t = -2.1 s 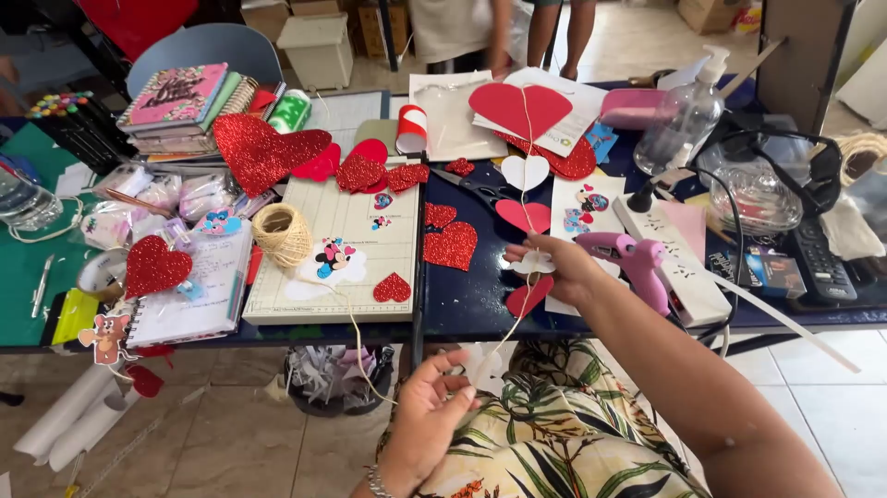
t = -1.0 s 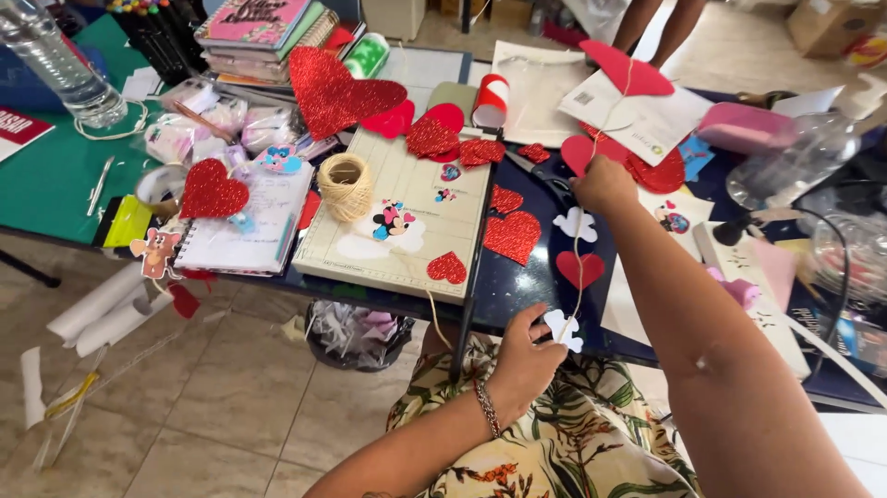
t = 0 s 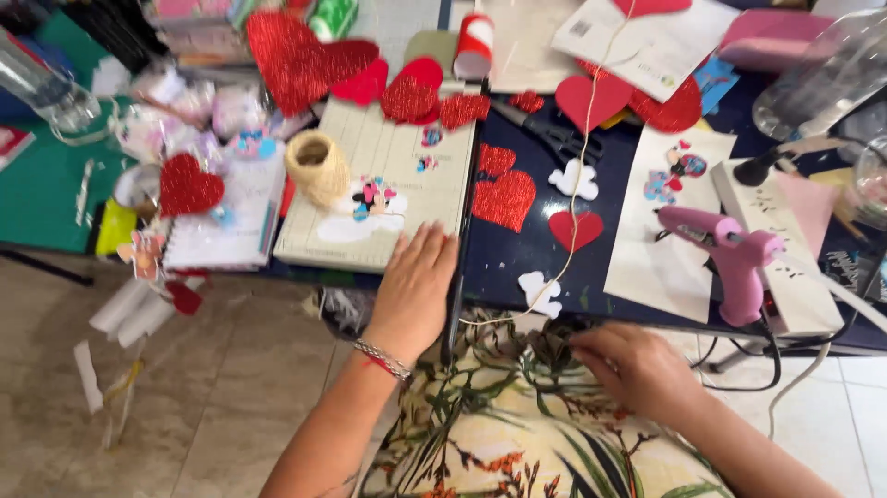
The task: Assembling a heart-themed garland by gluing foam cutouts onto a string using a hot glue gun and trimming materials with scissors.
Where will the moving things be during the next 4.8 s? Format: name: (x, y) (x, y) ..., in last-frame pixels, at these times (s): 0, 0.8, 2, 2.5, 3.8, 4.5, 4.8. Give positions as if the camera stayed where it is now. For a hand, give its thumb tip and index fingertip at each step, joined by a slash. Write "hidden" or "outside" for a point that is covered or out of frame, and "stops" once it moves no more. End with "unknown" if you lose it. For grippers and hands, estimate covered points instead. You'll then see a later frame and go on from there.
pink hot glue gun: (732, 252) (725, 244) (640, 364) (639, 363) (627, 363) (708, 244) (708, 244)
small red glitter foam heart: (434, 253) (455, 272) (542, 314) (542, 314) (515, 294) (476, 304) (547, 328)
left hand: (431, 273)/(456, 237) (451, 282)/(448, 256) (526, 322)/(529, 295) (527, 323)/(529, 300) (497, 304)/(495, 284) (457, 309)/(453, 293) (528, 326)/(528, 314)
right hand: (578, 356)/(572, 341) (701, 284)/(721, 283) (626, 395)/(638, 345) (623, 391)/(636, 346) (621, 389)/(629, 342) (684, 310)/(721, 311) (578, 340)/(564, 322)

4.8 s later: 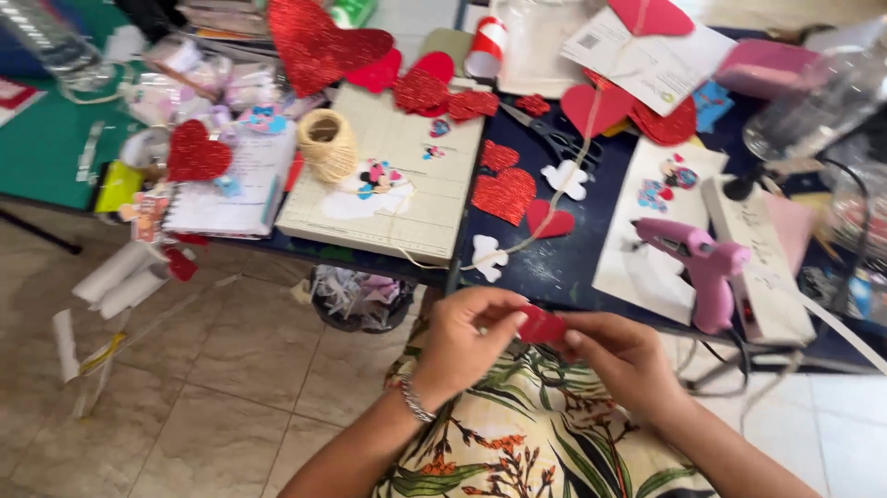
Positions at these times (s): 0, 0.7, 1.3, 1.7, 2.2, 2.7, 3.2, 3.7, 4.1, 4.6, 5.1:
twine garland with red hearts and white cutouts: (549, 219) (549, 219) (574, 226) stops
small red glitter foam heart: (541, 325) (539, 329) (540, 342) (541, 342) (509, 335) stops
left hand: (524, 319)/(524, 307) (394, 268)/(397, 270) (423, 302)/(438, 296) (466, 346)/(470, 332) (480, 357)/(485, 348) (481, 359)/(486, 357) (483, 358)/(484, 359) (484, 355)/(483, 358) (485, 355)/(485, 358) (488, 354)/(483, 361) (488, 352)/(477, 365)
right hand: (570, 339)/(556, 321) (558, 333)/(552, 332) (559, 347)/(555, 344) (558, 348)/(554, 348) (522, 342)/(519, 344) (519, 339)/(516, 342) (520, 341)/(518, 340) (519, 334)/(512, 329) (500, 344)/(502, 336) (492, 348)/(497, 334) (504, 345)/(502, 340)

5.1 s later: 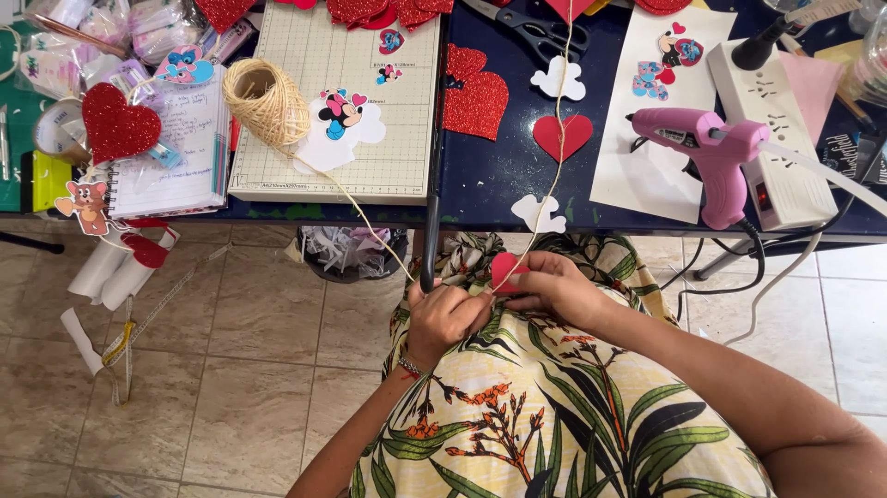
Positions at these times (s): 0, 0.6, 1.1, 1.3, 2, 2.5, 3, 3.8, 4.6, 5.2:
pink hot glue gun: (710, 142) (710, 142) (710, 142) (710, 142) (710, 142) (710, 142) (710, 142) (710, 142) (725, 159) (674, 266)
small red glitter foam heart: (509, 273) (513, 273) (526, 264) (514, 266) (508, 267) (506, 262) (463, 235) stops
small white-backed cartoon cutout: (389, 73) (389, 73) (389, 73) (389, 73) (389, 73) (389, 73) (389, 73) hidden (524, 182) (553, 209)
left hand: (490, 292)/(481, 307) (491, 292)/(482, 307) (502, 298)/(493, 286) (473, 294)/(477, 284) (471, 296)/(475, 282) (470, 287)/(469, 280) (453, 313)/(458, 310) (464, 113)/(412, 80) (513, 189)/(516, 180) (543, 222)/(539, 216)
right hand: (506, 280)/(503, 275) (524, 256)/(517, 263) (552, 241)/(527, 242) (526, 260)/(526, 245) (597, 250)/(588, 241) (631, 243)/(609, 243) (627, 272)/(632, 272) (770, 258)/(771, 253) (696, 201)/(720, 227) (645, 297)/(649, 258)

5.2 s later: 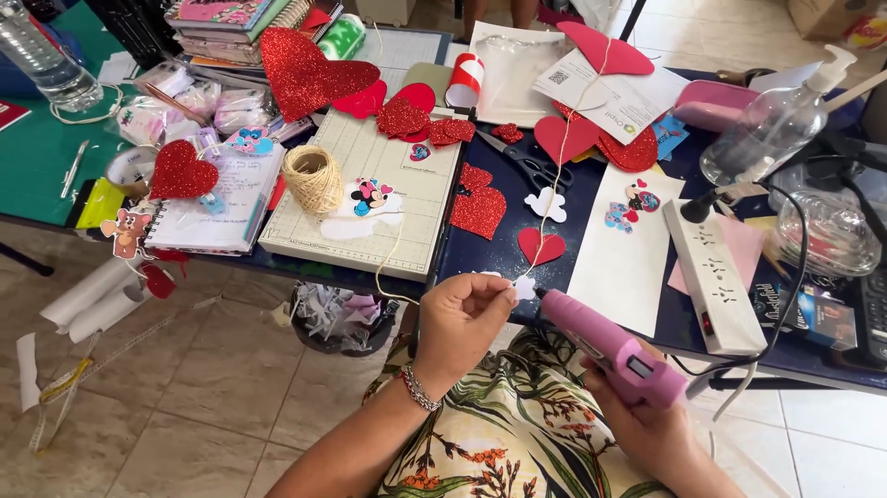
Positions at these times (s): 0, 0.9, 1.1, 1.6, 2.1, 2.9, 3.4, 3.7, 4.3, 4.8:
pink hot glue gun: (619, 354) (619, 356) (619, 357) (619, 357) (618, 357) (598, 359) (661, 275) stops
small red glitter foam heart: (447, 304) (447, 304) (447, 304) (447, 304) (447, 304) (447, 304) (447, 304) (447, 304) (447, 304) (451, 329)
small white-backed cartoon cutout: (524, 288) (526, 293) (525, 293) (526, 293) (526, 292) (514, 280) (379, 260) (343, 287) (392, 297) (384, 323)
left hand: (514, 295)/(511, 289) (518, 304)/(512, 297) (521, 303)/(515, 299) (522, 302)/(514, 300) (520, 303)/(514, 299) (503, 292)/(497, 285) (366, 271)/(362, 262) (329, 294)/(327, 284) (386, 300)/(379, 291) (378, 338)/(372, 329)
right hand: (595, 379)/(600, 346) (589, 376)/(598, 352) (588, 374)/(599, 349) (589, 375)/(601, 353) (588, 375)/(598, 358) (580, 383)/(592, 342) (646, 304)/(663, 323) (629, 339)/(680, 325) (462, 307)/(443, 314) (447, 362)/(434, 344)

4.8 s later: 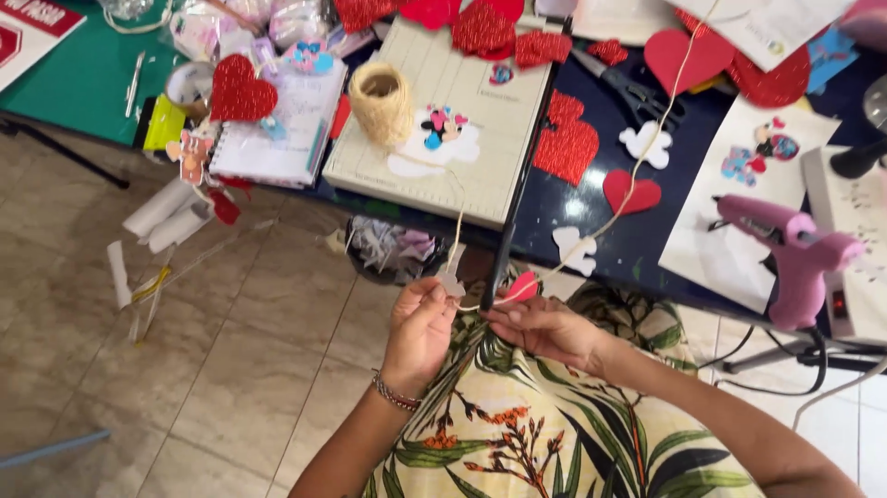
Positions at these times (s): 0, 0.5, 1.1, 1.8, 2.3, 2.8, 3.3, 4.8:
twine garland with red hearts and white cutouts: (631, 192) (662, 204) (670, 207) (676, 212) (684, 215) (686, 215) (687, 213) (695, 212)
small red glitter foam heart: (521, 288) (584, 314) (635, 339) (637, 335) (634, 331) (631, 327) (631, 323) (637, 322)
small white-backed cartoon cutout: (450, 277) (524, 322) (559, 326) (556, 334) (556, 339) (563, 343) stops
left hand: (443, 292)/(437, 282) (503, 330)/(512, 327) (548, 323)/(558, 317) (543, 330)/(551, 323) (544, 330)/(550, 323) (553, 336)/(559, 327) (550, 347)/(557, 322) (553, 342)/(561, 315)
right hand: (512, 320)/(497, 297) (542, 330)/(532, 323) (573, 344)/(565, 335) (572, 331)/(571, 313) (574, 331)/(566, 317) (573, 328)/(567, 315) (575, 325)/(568, 313) (571, 337)/(570, 312)

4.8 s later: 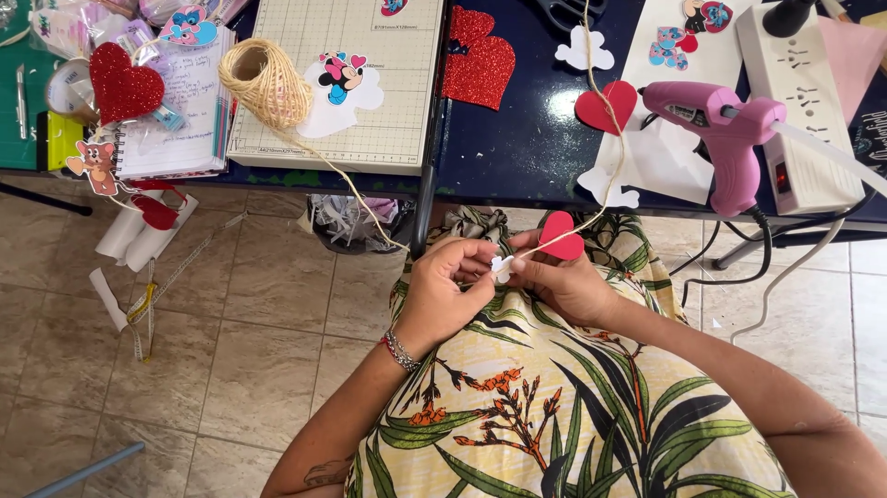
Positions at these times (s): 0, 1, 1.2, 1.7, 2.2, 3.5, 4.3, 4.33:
twine garland with red hearts and white cutouts: (607, 107) (607, 108) (607, 107) (608, 107) (601, 102) (571, 129) (583, 177) (582, 177)
small red glitter foam heart: (560, 237) (556, 237) (555, 237) (561, 235) (553, 233) (547, 252) (555, 240) (553, 238)
black-handled scissors: (561, 7) (561, 7) (561, 7) (561, 7) (561, 7) outside outside outside
left hand: (490, 275)/(492, 246) (491, 273)/(496, 240) (488, 273)/(493, 241) (482, 280)/(495, 234) (446, 275)/(456, 266) (453, 255)/(457, 256) (447, 238)/(457, 236) (447, 240)/(457, 238)
right hand: (515, 266)/(514, 242) (518, 260)/(518, 237) (518, 260)/(518, 237) (523, 255)/(522, 233) (520, 261)/(510, 240) (536, 3)/outside outside outside

